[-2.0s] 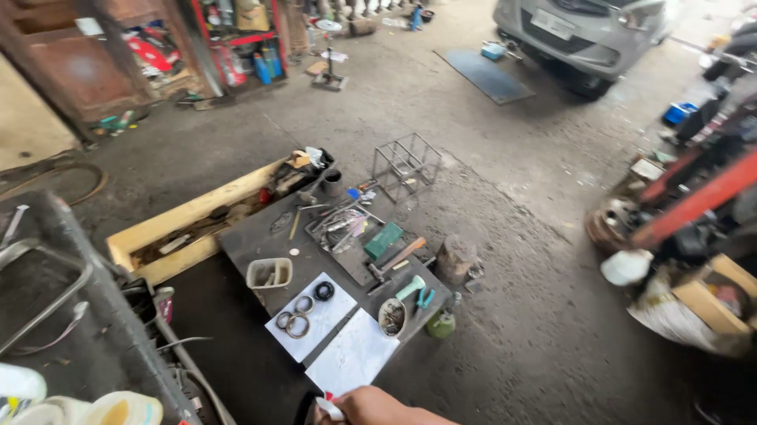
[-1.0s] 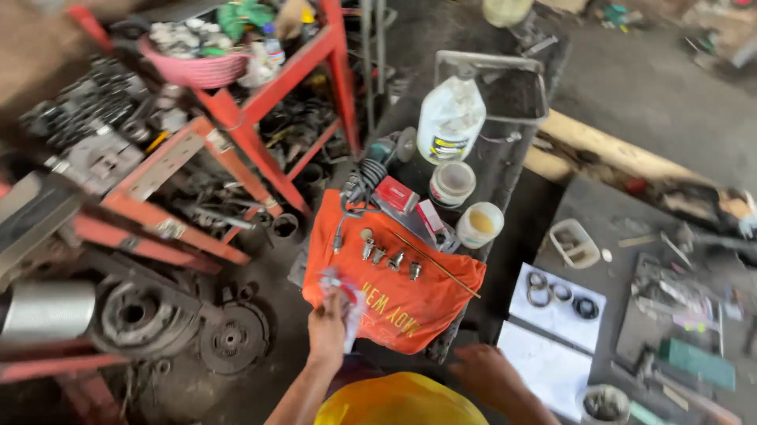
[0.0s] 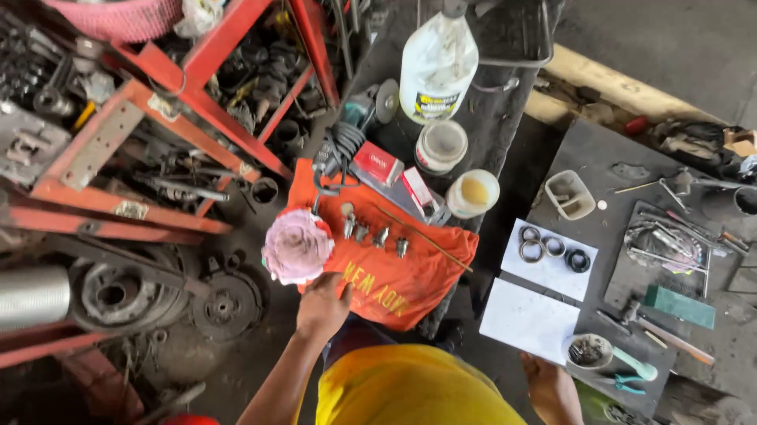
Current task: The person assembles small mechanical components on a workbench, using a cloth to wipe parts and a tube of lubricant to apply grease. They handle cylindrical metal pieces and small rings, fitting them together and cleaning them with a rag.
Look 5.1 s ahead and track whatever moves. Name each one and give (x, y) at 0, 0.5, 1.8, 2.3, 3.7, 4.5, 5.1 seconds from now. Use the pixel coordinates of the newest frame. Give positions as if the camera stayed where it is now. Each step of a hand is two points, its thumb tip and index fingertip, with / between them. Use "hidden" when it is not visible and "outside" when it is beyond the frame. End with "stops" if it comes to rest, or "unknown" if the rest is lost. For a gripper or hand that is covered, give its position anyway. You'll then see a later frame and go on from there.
cylindrical metal piston: (382, 237) hidden (392, 271) (380, 276) (276, 251) outside hidden
left hand: (348, 285)/(341, 273) (393, 262)/(410, 244) (375, 230)/(416, 267) (367, 231)/(419, 241) (278, 216)/(327, 190) outside/(268, 418) (280, 402)/(306, 421)
right hand: (522, 356)/(525, 365) (501, 365)/(508, 387) (445, 302)/(446, 310) (408, 292)/(403, 265) (300, 272)/(295, 258) outside (307, 402)/(315, 394)

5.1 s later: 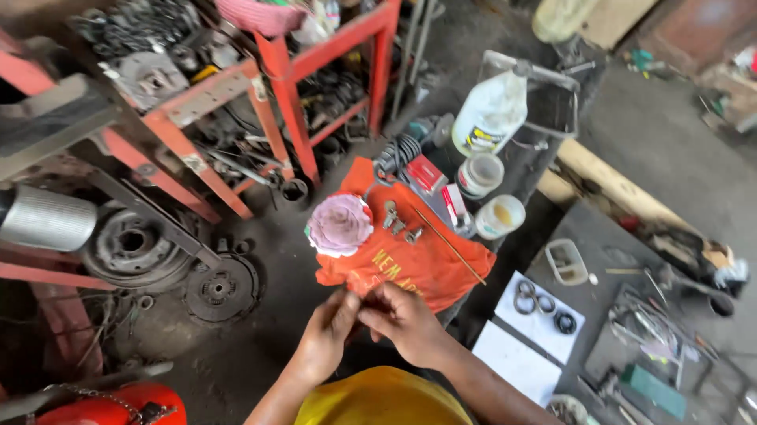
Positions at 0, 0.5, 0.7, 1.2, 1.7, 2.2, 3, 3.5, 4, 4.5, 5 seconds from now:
small narrow red and white box: (455, 205) (455, 205) (455, 205) (459, 206) (462, 204) (466, 204) (452, 218) (444, 227) (447, 222) (447, 217) (451, 208)
left hand: (351, 297)/(361, 326) (409, 321)/(404, 333) (391, 325)/(391, 337) (346, 390)/(360, 404) (340, 381)/(349, 388) (352, 380)/(361, 388) (346, 407)/(354, 415) (348, 404)/(357, 413) (355, 399)/(365, 407) (355, 411)/(364, 421) (354, 422)/outside
right hand: (361, 315)/(366, 314) (419, 325)/(426, 333) (455, 275)/(452, 275) (458, 235)/(460, 229) (461, 234)/(460, 218) (451, 241)/(456, 232) (451, 202)/(461, 187) (441, 225)/(447, 205) (445, 222)/(456, 207) (447, 191)/(463, 195) (457, 179)/(467, 194)

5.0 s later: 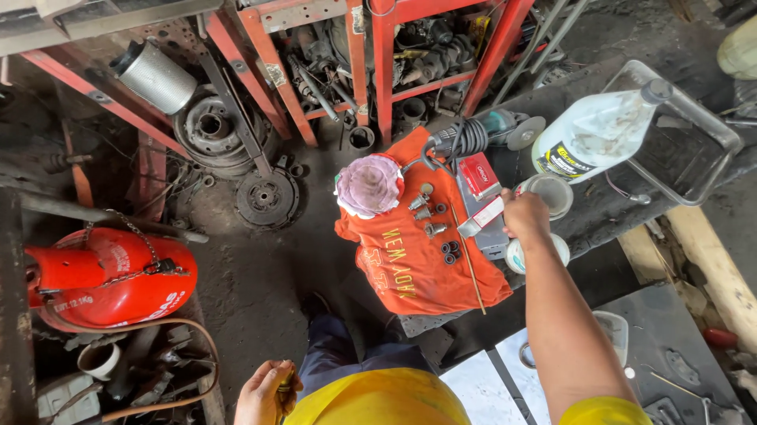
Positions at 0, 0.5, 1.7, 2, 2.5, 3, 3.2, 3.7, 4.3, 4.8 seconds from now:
cylindrical metal piston: hidden hidden hidden hidden (427, 334) (328, 291) (317, 305) (292, 335) (297, 344) (305, 338)
left hand: (287, 361)/(292, 372) (285, 356)/(291, 366) (300, 345)/(305, 358) (318, 327)/(322, 349) (443, 345)/(427, 321) (342, 282)/(343, 292) (286, 304)/(300, 328) (280, 315)/(303, 331) (287, 323)/(310, 342) (294, 318)/(319, 334)
right hand: (505, 188)/(509, 209) (486, 208)/(516, 202) (489, 242)/(484, 245) (491, 259)/(457, 272) (446, 262)/(397, 276) (427, 314)/(431, 327) (448, 311)/(451, 317) (536, 276)/(534, 262) (558, 278)/(535, 253) (563, 285)/(549, 253)

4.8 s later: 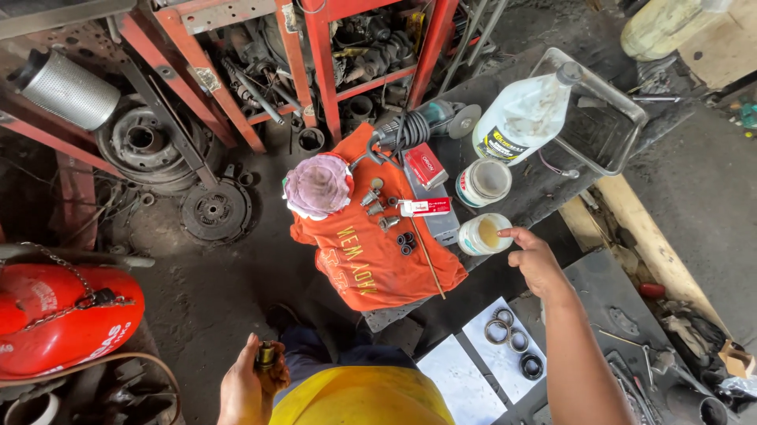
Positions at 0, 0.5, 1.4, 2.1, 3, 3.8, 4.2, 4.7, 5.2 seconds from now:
cylindrical metal piston: (267, 354) (310, 300) (305, 319) (309, 304) (305, 311) (297, 307) (299, 300) (302, 297) (306, 291)
left hand: (253, 335)/(281, 348) (325, 314)/(325, 301) (324, 341)/(323, 316) (320, 322)/(303, 283) (291, 322)/(305, 303) (284, 306)/(296, 300) (294, 292)/(291, 302) (283, 267)/(298, 300) (282, 270)/(313, 295)
right hand: (514, 264)/(499, 235) (506, 261)/(509, 227) (350, 331)/(331, 304) (342, 327)/(312, 300) (356, 301)/(325, 298) (351, 303)/(318, 298) (349, 301)/(320, 298) (340, 296)/(309, 292) (361, 293)/(337, 285)

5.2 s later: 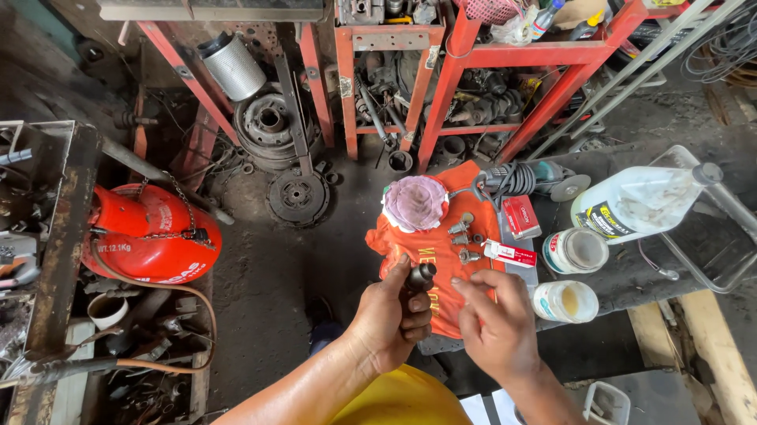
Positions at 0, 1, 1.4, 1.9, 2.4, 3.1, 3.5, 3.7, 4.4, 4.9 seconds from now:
cylindrical metal piston: (420, 279) (421, 289) (425, 297) (371, 314) (351, 322) (381, 249) (381, 247) (381, 258) (370, 273) (378, 251)
small black rubber seal ring: hidden (490, 286) (490, 286) (490, 286) (481, 285) (382, 246) (363, 237) (358, 244) (325, 261) (347, 232)
left hand: (405, 254)/(426, 284) (419, 290)/(416, 289) (428, 309)/(417, 292) (363, 302)/(378, 308) (355, 335)/(348, 321) (376, 255)/(387, 253) (376, 247)/(387, 254) (376, 248)/(391, 262) (377, 253)/(362, 286) (369, 193)/(398, 251)
right hand: (472, 297)/(456, 281) (440, 327)/(427, 293) (449, 333)/(433, 304) (477, 302)/(484, 291) (470, 292)/(480, 279) (397, 267)/(413, 251) (390, 264)/(414, 241) (382, 265)/(409, 226) (362, 298)/(405, 230) (391, 274)/(436, 201)

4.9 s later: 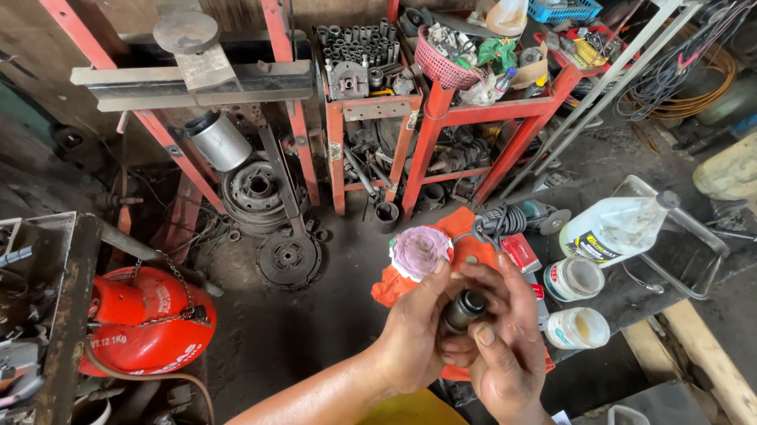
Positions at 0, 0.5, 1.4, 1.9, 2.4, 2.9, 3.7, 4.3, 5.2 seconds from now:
cylindrical metal piston: (462, 311) (458, 307) (465, 328) (454, 317) (459, 318) (456, 301) (454, 309) (445, 312) (440, 310)
small black rubber seal ring: (473, 301) (471, 294) (482, 323) (467, 311) (474, 313) (472, 295) (469, 301) (468, 305) hidden
left hand: (445, 260)/(479, 308) (432, 248)/(479, 289) (455, 348)/(455, 314) (451, 331)/(444, 311) (456, 334)/(450, 312) (451, 308)/(439, 300) (454, 323)/(443, 308) (432, 296)/(448, 320) (439, 301)/(435, 307)
right hand: (487, 331)/(502, 259) (477, 313)/(479, 268) (489, 347)/(500, 297) (490, 346)/(479, 318) (497, 347)/(485, 310) (503, 338)/(478, 323) (502, 324)/(471, 302) (488, 325)/(464, 305) (474, 334)/(448, 297)

